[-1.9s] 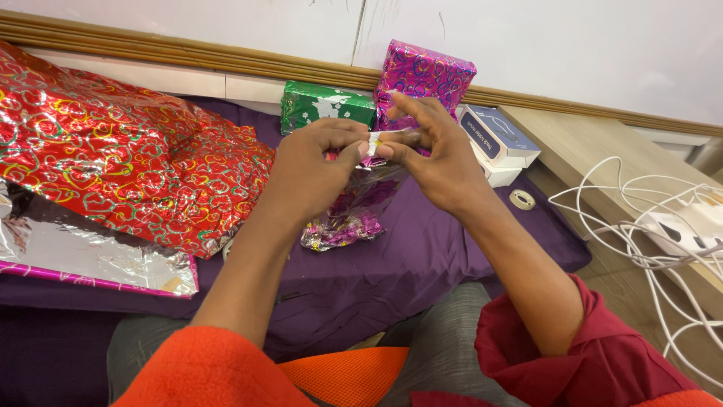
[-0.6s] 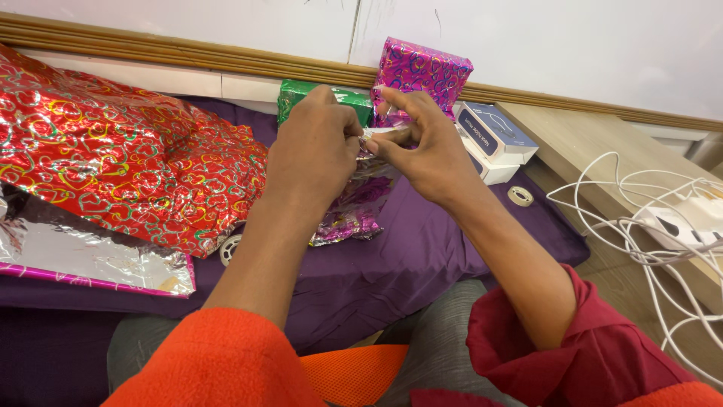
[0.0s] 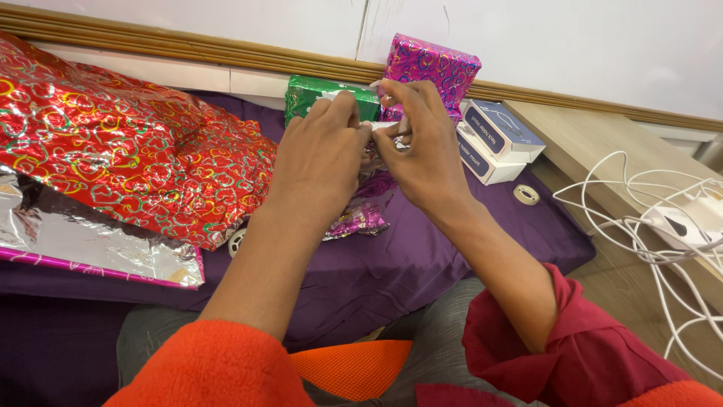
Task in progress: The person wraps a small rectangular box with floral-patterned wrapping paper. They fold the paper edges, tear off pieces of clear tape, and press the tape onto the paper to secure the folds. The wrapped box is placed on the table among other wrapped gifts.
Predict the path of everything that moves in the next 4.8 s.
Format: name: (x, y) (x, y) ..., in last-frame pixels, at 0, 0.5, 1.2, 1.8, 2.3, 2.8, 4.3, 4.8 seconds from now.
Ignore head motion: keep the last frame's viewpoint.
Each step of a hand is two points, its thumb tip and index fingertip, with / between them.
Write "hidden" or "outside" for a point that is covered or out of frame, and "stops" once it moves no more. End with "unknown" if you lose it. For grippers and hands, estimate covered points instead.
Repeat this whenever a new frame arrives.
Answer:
box wrapped in silver floral foil paper: (366, 181) (364, 180) (365, 183) (362, 185) (359, 185) (364, 184) (354, 170) (359, 169)
left hand: (359, 151)/(364, 133) (349, 160)/(356, 146) (373, 157)/(365, 140) (373, 165)/(355, 139) (372, 169)/(347, 128) (375, 176)/(360, 140) (359, 154)/(332, 130) (355, 176)/(331, 129)
right hand: (380, 135)/(382, 82) (413, 132)/(406, 114) (381, 143)/(373, 136) (374, 146)/(371, 142) (368, 146)/(367, 146) (369, 143)/(380, 159) (353, 169)/(372, 174) (379, 186)/(396, 158)

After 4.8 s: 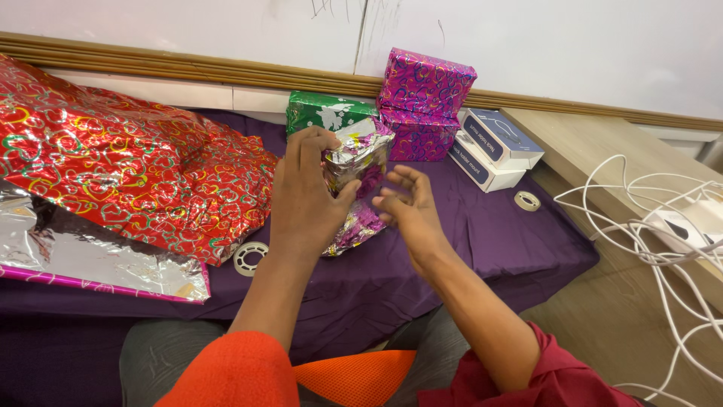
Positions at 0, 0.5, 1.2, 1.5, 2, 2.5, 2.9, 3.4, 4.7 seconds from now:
box wrapped in silver floral foil paper: (358, 184) (395, 217) (395, 224) stops
clear tape roll with spoked white core: (252, 259) (252, 259) (248, 264) (283, 242) (317, 236) (327, 189) (349, 182) (397, 170) (374, 195)
left hand: (357, 188)/(332, 144) (325, 187)/(305, 178) (216, 257)/(210, 249) (241, 261)/(232, 250) (274, 261)/(275, 226) (329, 197)/(315, 173) (372, 190)/(338, 155) (422, 176)/(386, 147) (399, 189)/(358, 176)
right hand: (381, 197)/(397, 168) (408, 203)/(420, 188) (257, 287)/(240, 252) (277, 253)/(284, 231) (315, 249)/(318, 228) (343, 203)/(341, 167) (371, 200)/(374, 162) (419, 187)/(425, 164) (401, 206)/(400, 187)

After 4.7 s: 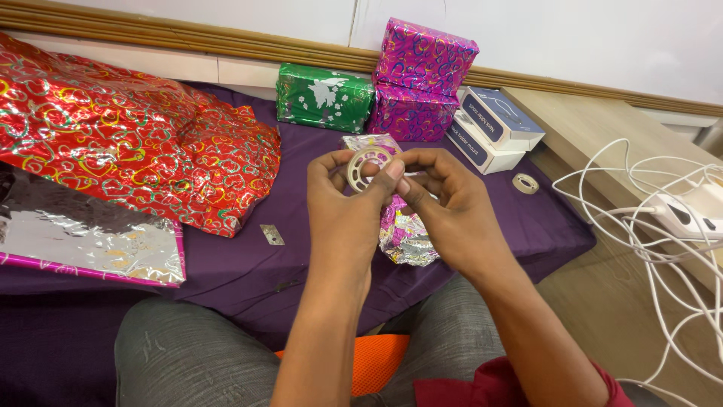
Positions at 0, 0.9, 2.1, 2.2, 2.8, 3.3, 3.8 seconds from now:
clear tape roll with spoked white core: (371, 171) (392, 179) (380, 189) (378, 189) (388, 190) (386, 202) (385, 203)
left hand: (397, 164)/(354, 152) (417, 183)/(385, 161) (401, 194)/(368, 173) (400, 183)/(359, 170) (396, 181)/(372, 179) (388, 181)/(383, 177) (390, 184)/(382, 183)
right hand: (398, 183)/(397, 163) (416, 193)/(418, 174) (399, 210)/(394, 177) (399, 205)/(391, 170) (393, 224)/(398, 169) (417, 194)/(407, 195) (415, 197)/(408, 198)

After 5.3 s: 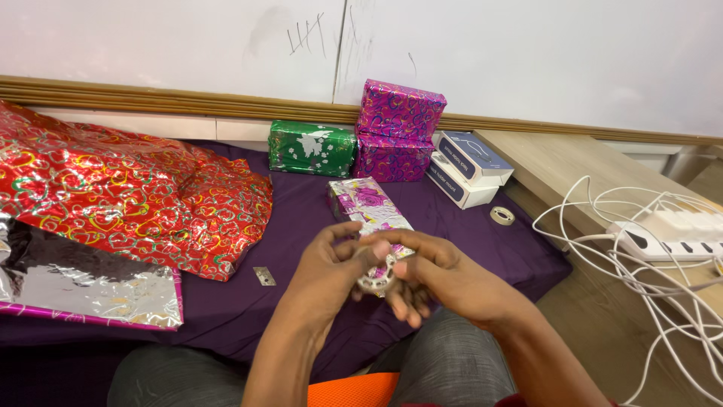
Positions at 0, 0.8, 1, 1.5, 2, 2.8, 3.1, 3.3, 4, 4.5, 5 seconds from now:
clear tape roll with spoked white core: (376, 272) (346, 240) (366, 257) (358, 250) (385, 212) (390, 204) (389, 206) (386, 208) (389, 216) (398, 218) (406, 214)
left hand: (384, 245)/(361, 229) (338, 218)/(333, 220) (364, 234)/(340, 223) (358, 222)/(351, 228) (386, 224)/(369, 194) (374, 219)/(375, 217) (367, 216)/(368, 208) (358, 221)/(361, 209) (361, 218)/(367, 202) (365, 232)/(380, 209) (399, 219)/(391, 195)
right hand: (397, 263)/(364, 245) (364, 262)/(355, 222) (362, 261)/(349, 237) (363, 261)/(356, 225) (397, 223)/(387, 200) (393, 218)/(402, 194) (393, 220)/(400, 194) (392, 222)/(398, 194) (401, 229)/(389, 202) (406, 224)/(393, 198) (416, 215)/(405, 194)

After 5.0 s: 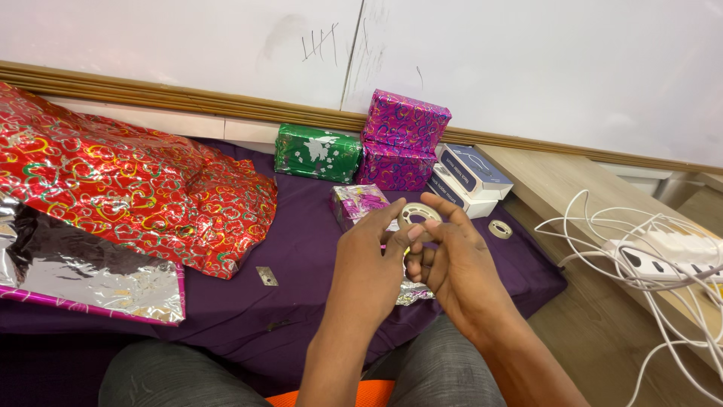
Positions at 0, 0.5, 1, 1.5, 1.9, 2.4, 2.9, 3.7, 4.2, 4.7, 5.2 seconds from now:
clear tape roll with spoked white core: (420, 222) (421, 239) (414, 228) (399, 227) (368, 226) (403, 252) (407, 243) (403, 233) (389, 236) (387, 239) (390, 212)
left hand: (414, 226)/(407, 202) (422, 261)/(419, 227) (401, 241)/(394, 215) (372, 207)/(377, 199) (353, 210)/(354, 210) (400, 229)/(375, 216) (403, 228)/(384, 213) (401, 215)/(401, 207) (387, 218)/(387, 212) (384, 220)/(381, 221) (383, 199)/(383, 198)
right hand: (431, 223)/(420, 202) (439, 238)/(425, 223) (427, 231)/(423, 218) (408, 229)/(393, 217) (389, 238)/(382, 219) (400, 258)/(390, 222) (400, 264)/(391, 221) (432, 219)/(419, 218) (421, 235)/(414, 224) (417, 233)/(407, 223) (415, 229)/(417, 210)

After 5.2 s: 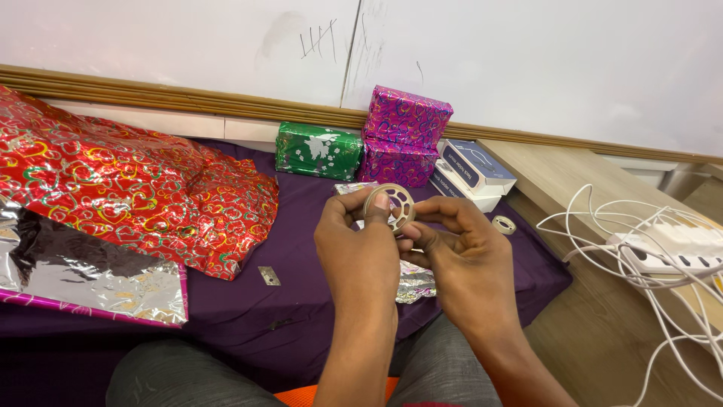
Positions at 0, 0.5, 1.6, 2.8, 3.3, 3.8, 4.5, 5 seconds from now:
clear tape roll with spoked white core: (389, 209) (401, 209) (389, 126) (346, 162) (359, 162) (350, 180) (351, 198) (349, 202)
left hand: (380, 195)/(381, 195) (402, 192)/(384, 196) (395, 133)/(372, 104) (342, 162)/(336, 149) (358, 160)/(349, 149) (351, 178)/(341, 168) (351, 194)/(345, 186) (344, 193)/(343, 186)
right hand: (413, 225)/(416, 206) (431, 219)/(431, 211) (410, 155)/(415, 131) (355, 179)/(361, 157) (375, 178)/(376, 169) (363, 198)/(368, 189) (362, 214)/(367, 191) (378, 195)/(368, 190)

